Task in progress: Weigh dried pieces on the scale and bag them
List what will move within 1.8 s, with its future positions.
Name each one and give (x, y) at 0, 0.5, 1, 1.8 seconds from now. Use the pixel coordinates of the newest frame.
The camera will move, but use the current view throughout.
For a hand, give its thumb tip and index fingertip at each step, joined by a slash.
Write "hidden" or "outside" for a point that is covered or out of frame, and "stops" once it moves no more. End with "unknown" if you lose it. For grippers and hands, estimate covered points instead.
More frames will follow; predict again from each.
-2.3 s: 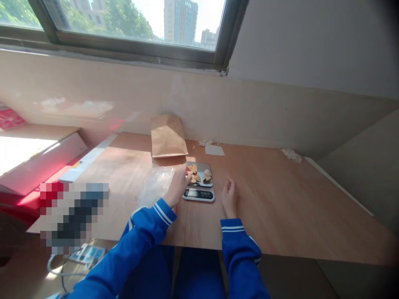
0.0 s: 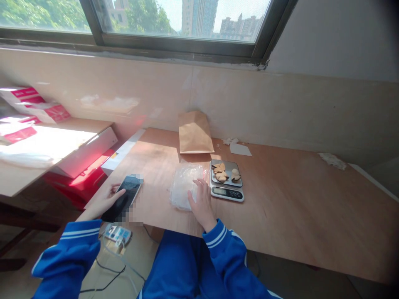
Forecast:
clear zip bag: hidden hidden (191, 185) (240, 199)
left hand: (128, 189)/(124, 184) (139, 193)/(122, 187) (129, 185)/(123, 184) (121, 185)/(122, 184)
right hand: (191, 192)/(193, 182) (192, 196)/(191, 185) (197, 193)/(196, 181) (250, 204)/(255, 196)

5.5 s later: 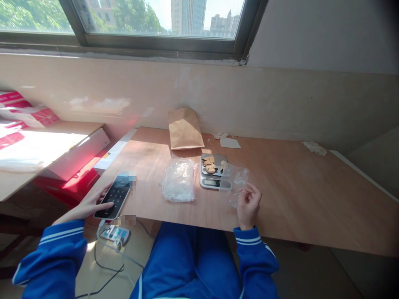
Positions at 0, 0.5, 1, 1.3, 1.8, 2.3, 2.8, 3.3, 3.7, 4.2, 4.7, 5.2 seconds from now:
clear zip bag: (234, 184) (232, 184) (208, 175) (211, 172) (207, 170) (199, 164) (199, 164) (202, 166) (204, 167) (201, 166) (206, 172) (203, 169)
pale dried slices: (224, 167) (224, 167) (224, 167) (224, 167) (224, 167) (224, 167) (224, 168) (227, 155) (210, 161) (203, 172) (207, 179) (206, 178)
bunch of tan dried slices: (211, 169) (211, 169) (211, 169) (211, 169) (211, 169) (211, 169) (211, 169) (211, 169) (212, 169) (214, 170) (210, 156) (198, 165)
right hand: (243, 190)/(248, 185) (242, 190)/(247, 184) (216, 195)/(220, 184) (223, 184)/(228, 180) (221, 174)/(219, 178) (221, 172)/(219, 166) (222, 171)/(218, 164) (234, 155)/(232, 152) (218, 150)/(216, 151) (211, 173)/(209, 172) (212, 157)/(212, 150) (212, 163)/(209, 156)

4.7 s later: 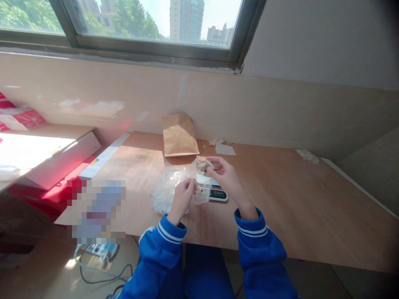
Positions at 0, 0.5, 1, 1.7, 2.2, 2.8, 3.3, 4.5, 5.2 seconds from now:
clear zip bag: (200, 183) (196, 180) (199, 180) (200, 182) (202, 184) (211, 181) (214, 195) (214, 201) (216, 203)
bunch of tan dried slices: (204, 166) (192, 176) (194, 175) (194, 177) hidden hidden hidden hidden hidden
tan dried slice: (206, 168) (207, 167) (207, 167) (211, 155) hidden hidden hidden hidden hidden
left hand: (194, 179)/(196, 191) (191, 180)/(191, 189) (193, 181)/(194, 191) (194, 180)/(195, 191) (192, 180)/(194, 192) (194, 179)/(195, 183) (201, 182)/(200, 185) (200, 185)/(200, 188) (199, 186)/(197, 188)
right hand: (206, 168)/(207, 159) (207, 172)/(203, 165) (208, 168)/(205, 169) (213, 157)/(211, 164) (205, 184)/(210, 167) (222, 182)/(212, 180) (232, 190)/(224, 189) (240, 194)/(233, 195) (241, 194)/(235, 195)

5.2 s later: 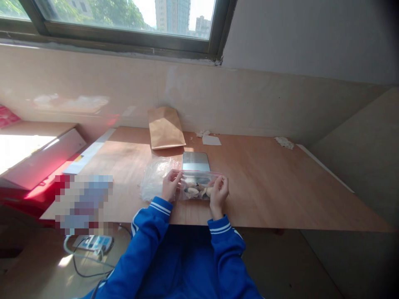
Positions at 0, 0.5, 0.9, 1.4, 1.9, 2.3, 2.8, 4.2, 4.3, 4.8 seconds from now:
clear zip bag: (199, 186) (199, 185) (198, 186) (199, 186) (197, 186) (197, 186) (196, 187) (195, 190) stops
left hand: (183, 172)/(182, 174) (184, 172)/(184, 175) (186, 174)/(185, 175) (185, 174)/(184, 175) (187, 175)/(187, 176) (188, 176)/(186, 177) (190, 177)/(190, 177) (193, 181)/(192, 181) (193, 182)/(192, 181) (193, 180)/(189, 183)
right hand: (220, 177)/(216, 178) (220, 176)/(215, 179) (214, 176)/(211, 175) (216, 176)/(212, 176) (211, 176)/(208, 176) (211, 177)/(209, 177) (206, 177)/(205, 177) (197, 182)/(195, 183) stops

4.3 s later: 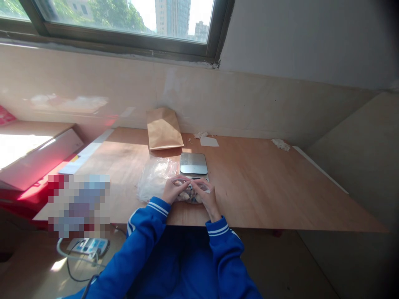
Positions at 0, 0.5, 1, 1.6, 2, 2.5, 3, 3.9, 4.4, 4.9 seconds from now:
clear zip bag: (191, 190) (189, 191) (190, 190) (191, 190) (228, 172) (232, 174) (235, 167) stops
left hand: (190, 183)/(189, 182) (190, 181)/(186, 184) (181, 173)/(185, 181) (174, 170)/(184, 182) (178, 171)/(185, 183) (177, 170)/(184, 182) (174, 160)/(178, 158) (169, 112)/(167, 106) (165, 127)/(157, 120) unknown
right hand: (192, 183)/(191, 184) (194, 182)/(192, 184) (200, 179)/(197, 182) (214, 176)/(202, 183) (247, 155)/(238, 165) (219, 173)/(225, 166) (228, 167)/(236, 159) (225, 175)/(223, 164) (227, 174)/(225, 165) (229, 174)/(230, 166)

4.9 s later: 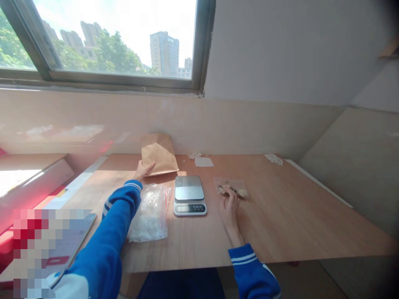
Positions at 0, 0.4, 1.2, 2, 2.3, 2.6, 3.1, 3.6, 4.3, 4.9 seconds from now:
brown paper pouch: (160, 159) (162, 161) (163, 175) (166, 179) (166, 180) (166, 179) (166, 173) (165, 170) (167, 172) (168, 179)
right hand: (226, 198)/(225, 189) (202, 190)/(198, 178) (167, 179)/(162, 174) (167, 179)/(168, 176) (167, 183)/(164, 178) (168, 187)/(167, 186) (190, 186)/(189, 179) (191, 182)/(193, 180) (201, 173)/(192, 168) unknown

